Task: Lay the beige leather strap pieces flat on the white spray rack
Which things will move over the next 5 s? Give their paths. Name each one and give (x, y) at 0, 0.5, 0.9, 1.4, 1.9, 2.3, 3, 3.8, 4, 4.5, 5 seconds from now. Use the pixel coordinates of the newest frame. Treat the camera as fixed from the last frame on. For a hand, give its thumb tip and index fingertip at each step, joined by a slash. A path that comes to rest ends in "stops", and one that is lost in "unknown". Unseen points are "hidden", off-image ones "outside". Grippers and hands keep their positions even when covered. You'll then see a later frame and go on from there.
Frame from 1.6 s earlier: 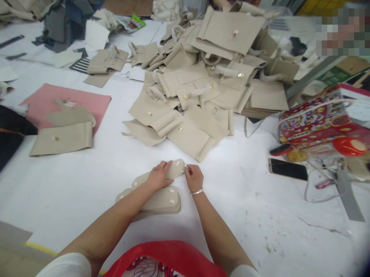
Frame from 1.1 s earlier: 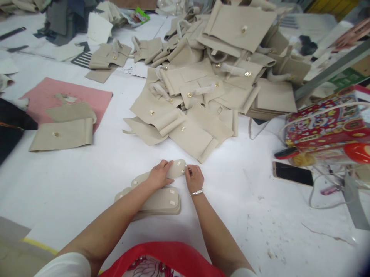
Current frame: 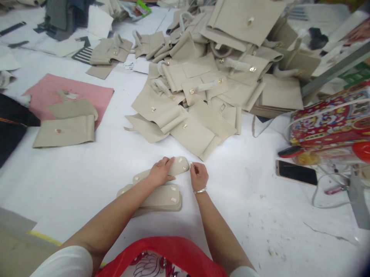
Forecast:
small white pick tool: (191, 165) (198, 183) (200, 182) (177, 184) (190, 167) (185, 163) (186, 161) (201, 169) (199, 181) (183, 167) (183, 171)
beige leather strap piece: (155, 197) (149, 197) (150, 200) (142, 184) (159, 172) stops
beige leather strap piece: hidden hidden hidden (160, 202) (160, 202) (160, 202) (160, 202) (160, 202) (157, 203) (155, 203) (153, 209)
left hand: (173, 178)/(173, 158) (165, 209)/(169, 186) (162, 197)/(162, 178) (159, 180)/(154, 159) (178, 174)/(175, 158) (178, 174)/(175, 157) (177, 175)/(175, 158) (175, 179)/(169, 159) (171, 205)/(169, 182) (168, 200)/(171, 192) (164, 195)/(160, 196)
right hand: (193, 165)/(192, 164) (198, 185)/(198, 185) (200, 183)/(201, 182) (178, 185)/(180, 185) (190, 168)/(190, 168) (186, 164)/(185, 164) (186, 163)/(185, 163) (201, 170)/(201, 169) (201, 181)/(200, 179) (183, 167)/(184, 166) (185, 171)/(185, 171)

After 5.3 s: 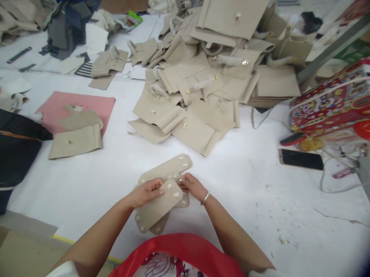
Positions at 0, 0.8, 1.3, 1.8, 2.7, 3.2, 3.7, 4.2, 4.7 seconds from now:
small white pick tool: (181, 178) (178, 178) (172, 190) (173, 190) (186, 158) (182, 159) (183, 159) (183, 160) (198, 165)
beige leather strap piece: (159, 205) (164, 179) (154, 185) (117, 177) (165, 173) (165, 172) (165, 172) (165, 172) (161, 170)
left hand: (164, 189)/(161, 190) (173, 164)/(173, 159) (154, 182)/(155, 177) (114, 167)/(117, 167) (168, 165)/(168, 165) (168, 165)/(167, 164) stops
right hand: (179, 178)/(182, 180) (179, 177)/(179, 177) (173, 189)/(172, 191) (174, 190)/(173, 190) (187, 160)/(187, 160) (184, 161)/(183, 161) (185, 160)/(184, 162) (185, 160)/(183, 162) (198, 167)/(198, 164)

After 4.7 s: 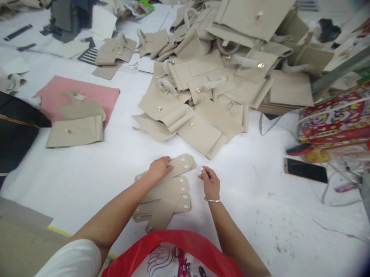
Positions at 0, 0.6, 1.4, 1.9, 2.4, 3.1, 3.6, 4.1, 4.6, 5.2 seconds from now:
small white pick tool: (202, 168) (186, 199) (196, 209) (199, 213) (181, 228) (215, 206) (219, 195) (209, 189) (207, 190) (205, 189)
beige leather strap piece: (165, 209) (162, 216) (159, 216) (170, 216) (170, 226) (178, 214) (180, 200) stops
left hand: (171, 166)/(169, 162) (168, 207)/(169, 190) (160, 221)/(164, 198) (171, 224)/(170, 199) unknown
right hand: (203, 170)/(203, 167) (185, 199)/(184, 200) (196, 210)/(196, 207) (198, 218)/(196, 212) (183, 231)/(177, 215) (217, 208)/(215, 201) (217, 194)/(217, 192) (211, 191)/(209, 189) (208, 192)/(206, 191) (207, 191)/(205, 191)

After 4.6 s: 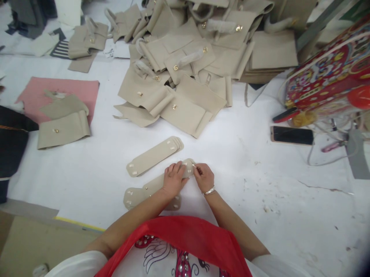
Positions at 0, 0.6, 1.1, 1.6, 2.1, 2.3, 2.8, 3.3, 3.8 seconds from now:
small white pick tool: (194, 165) (192, 166) (194, 165) (199, 162) (194, 164) (196, 163) (194, 163) (200, 159) (204, 159)
left hand: (187, 178)/(185, 166) (187, 178)/(188, 168) (186, 179)/(188, 168) (186, 179)/(188, 169) (186, 178)/(189, 168) (186, 178)/(189, 168) (186, 179)/(188, 169) (174, 178)/(169, 169) (166, 176)/(164, 174)
right hand: (195, 167)/(194, 167) (194, 167)/(192, 167) (194, 166)/(192, 166) (199, 163)/(198, 163) (196, 164)/(195, 165) (198, 163)/(196, 165) (197, 164)/(195, 165) (201, 161)/(201, 161) (205, 159)/(205, 160)

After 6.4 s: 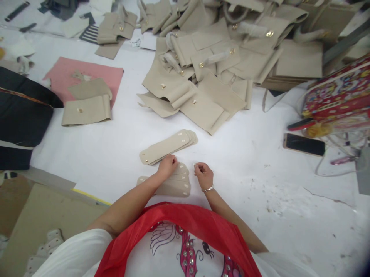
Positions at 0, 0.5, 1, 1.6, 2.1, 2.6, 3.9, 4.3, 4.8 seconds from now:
small white pick tool: (195, 163) (194, 167) (194, 174) (186, 169) (182, 168) (183, 166) (193, 169) (190, 187) (189, 187)
beige leather strap piece: (165, 178) (164, 180) (163, 178) (163, 178) (161, 180) (162, 181) (161, 180) (160, 183) (160, 183)
left hand: (177, 163)/(175, 165) (176, 179)/(175, 178) (173, 172)/(171, 174) (169, 168)/(166, 170) (165, 169)/(161, 172) (169, 171)/(164, 172) (168, 172)/(166, 168) (181, 189)/(179, 184) (181, 189)/(179, 183)
right hand: (195, 165)/(195, 166) (195, 170)/(194, 169) (193, 175)/(194, 175) (186, 170)/(187, 170) (182, 169)/(183, 169) (184, 168)/(184, 168) (193, 171)/(193, 171) (191, 189)/(190, 190) (189, 189)/(189, 191)

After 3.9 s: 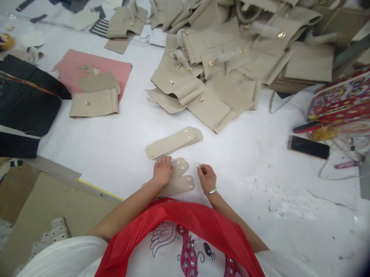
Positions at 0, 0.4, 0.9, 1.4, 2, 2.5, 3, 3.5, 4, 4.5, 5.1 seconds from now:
small white pick tool: (198, 165) (194, 183) (193, 183) (203, 182) (204, 189) (204, 186) (232, 183) (220, 166) (207, 159) (210, 159) (210, 173)
beige leather strap piece: (166, 175) (164, 178) (164, 178) (167, 176) (166, 181) (170, 183) (183, 168) (181, 166) stops
beige leather strap piece: (171, 186) (171, 187) (170, 187) (171, 185) (169, 182) (172, 183) (182, 172) stops
left hand: (174, 168)/(172, 164) (185, 185)/(184, 179) (185, 184)/(184, 179) (173, 183)/(169, 169) (171, 180)/(166, 180) (178, 184)/(176, 179) (177, 186)/(177, 189) (195, 171)/(197, 160) (197, 170)/(201, 161) (197, 169)/(201, 161) (198, 175)/(203, 172)
right hand: (199, 167)/(199, 168) (195, 185)/(194, 186) (194, 185)/(193, 187) (202, 183)/(203, 183) (203, 187)/(206, 188) (205, 187)/(207, 188) (233, 184)/(234, 183) (219, 167)/(220, 166) (208, 160)/(207, 161) (212, 159)/(210, 160) (212, 174)/(210, 175)

